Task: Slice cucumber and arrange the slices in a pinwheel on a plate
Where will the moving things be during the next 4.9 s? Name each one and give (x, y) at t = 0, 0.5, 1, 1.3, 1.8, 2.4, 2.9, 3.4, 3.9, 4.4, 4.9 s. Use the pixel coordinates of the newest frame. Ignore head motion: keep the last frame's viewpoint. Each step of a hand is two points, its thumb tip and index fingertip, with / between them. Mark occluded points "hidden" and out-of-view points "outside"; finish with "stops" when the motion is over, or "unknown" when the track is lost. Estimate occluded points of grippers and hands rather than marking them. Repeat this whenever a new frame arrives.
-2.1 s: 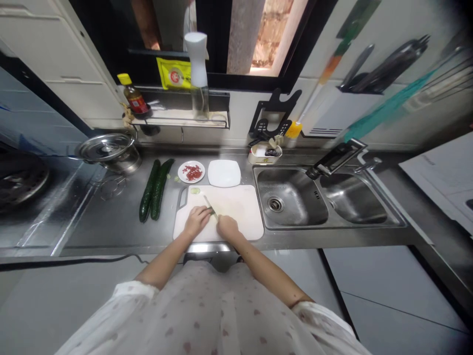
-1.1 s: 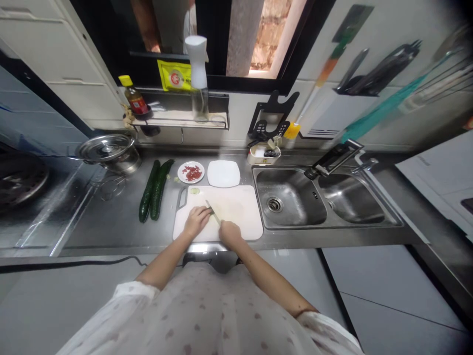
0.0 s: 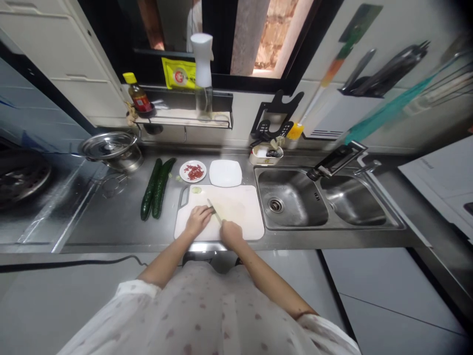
kitchen knife with black handle: (217, 216) (213, 209) (215, 213) (219, 219) (222, 224) (228, 218) (225, 218) (228, 221) (231, 219) (233, 216) (233, 216)
thin cucumber slice: hidden hidden hidden hidden hidden hidden (222, 212) (218, 213) (205, 200) (203, 194) (201, 189)
left hand: (210, 215)/(214, 210) (210, 215)/(214, 210) (210, 215)/(214, 210) (210, 215)/(214, 210) (210, 215)/(213, 210) (208, 214)/(209, 208) (201, 206)/(201, 201) (220, 215)/(221, 212) (203, 199)/(202, 198) unknown
right hand: (225, 227)/(223, 227) (221, 220)/(219, 220) (223, 225)/(221, 224) (227, 231)/(225, 230) (231, 236)/(229, 235) (240, 230)/(237, 229) (239, 225)/(235, 218) (237, 227)/(234, 216) (245, 228)/(243, 217) stops

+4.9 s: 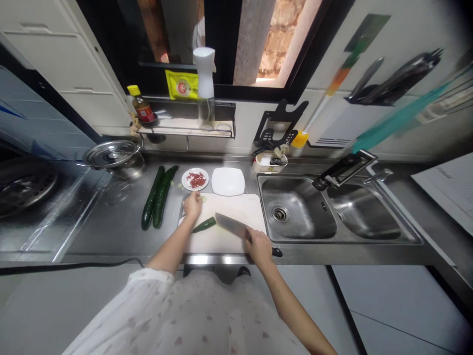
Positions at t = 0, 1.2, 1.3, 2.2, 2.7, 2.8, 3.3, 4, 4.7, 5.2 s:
kitchen knife with black handle: (235, 227) (230, 222) (228, 222) (218, 220) (216, 219) (216, 219) (215, 221) (215, 219) stops
left hand: (199, 198)/(199, 195) (201, 214)/(203, 211) (206, 220)/(207, 216) (210, 224)/(213, 220) stops
right hand: (249, 238)/(247, 228) (242, 233)/(240, 228) (239, 230)/(237, 230) (225, 231)/(226, 232) (223, 230)/(224, 231) (223, 231)/(224, 231) (224, 234)/(223, 234) (223, 231)/(220, 231) stops

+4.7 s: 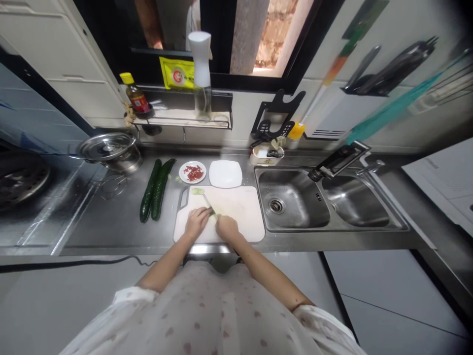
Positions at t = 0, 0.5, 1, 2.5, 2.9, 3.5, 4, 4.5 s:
kitchen knife with black handle: (211, 208) (211, 208) (215, 214) (212, 210) (213, 211) (216, 216) (211, 209) (217, 218)
right hand: (221, 221)/(218, 221) (219, 220)/(217, 219) (222, 225)/(220, 225) (221, 223)/(219, 223) (221, 223)/(219, 223) (223, 226)/(221, 227) (220, 222)/(217, 222) (225, 231)/(222, 230)

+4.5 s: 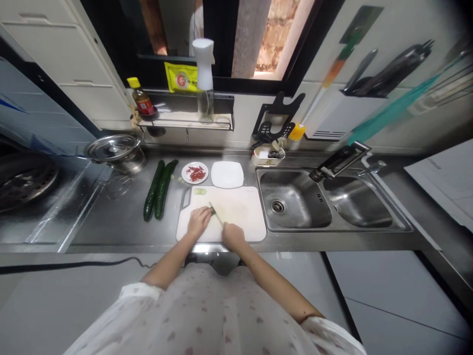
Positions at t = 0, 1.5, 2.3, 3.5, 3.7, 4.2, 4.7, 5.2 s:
kitchen knife with black handle: (219, 218) (220, 220) (218, 216) (226, 219) (226, 220) (226, 218) (230, 218) (231, 214)
thin cucumber slice: hidden hidden hidden (218, 211) (216, 209) (202, 198) (191, 188) (181, 180)
left hand: (210, 214)/(214, 210) (210, 214)/(213, 210) (210, 214)/(213, 211) (212, 210)/(211, 202) (217, 211)/(215, 210) (182, 190)/(182, 189) (180, 183)/(182, 180) (180, 185)/(180, 181)
right hand: (227, 230)/(224, 230) (229, 233)/(226, 232) (226, 227)/(223, 226) (236, 223)/(232, 213) (235, 223)/(230, 212) (241, 226)/(238, 215) (244, 227)/(242, 216) (242, 225)/(239, 219)

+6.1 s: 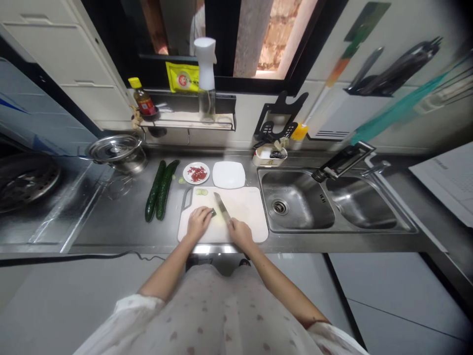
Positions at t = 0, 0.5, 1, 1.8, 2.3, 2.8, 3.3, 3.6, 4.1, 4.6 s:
kitchen knife with black handle: (224, 211) (221, 212) (219, 211) (221, 218) (219, 215) (215, 210) stops
right hand: (229, 221)/(231, 225) (226, 221)/(227, 224) (225, 221)/(225, 224) (229, 229)/(227, 231) (227, 227)/(225, 228) (223, 221)/(221, 220) stops

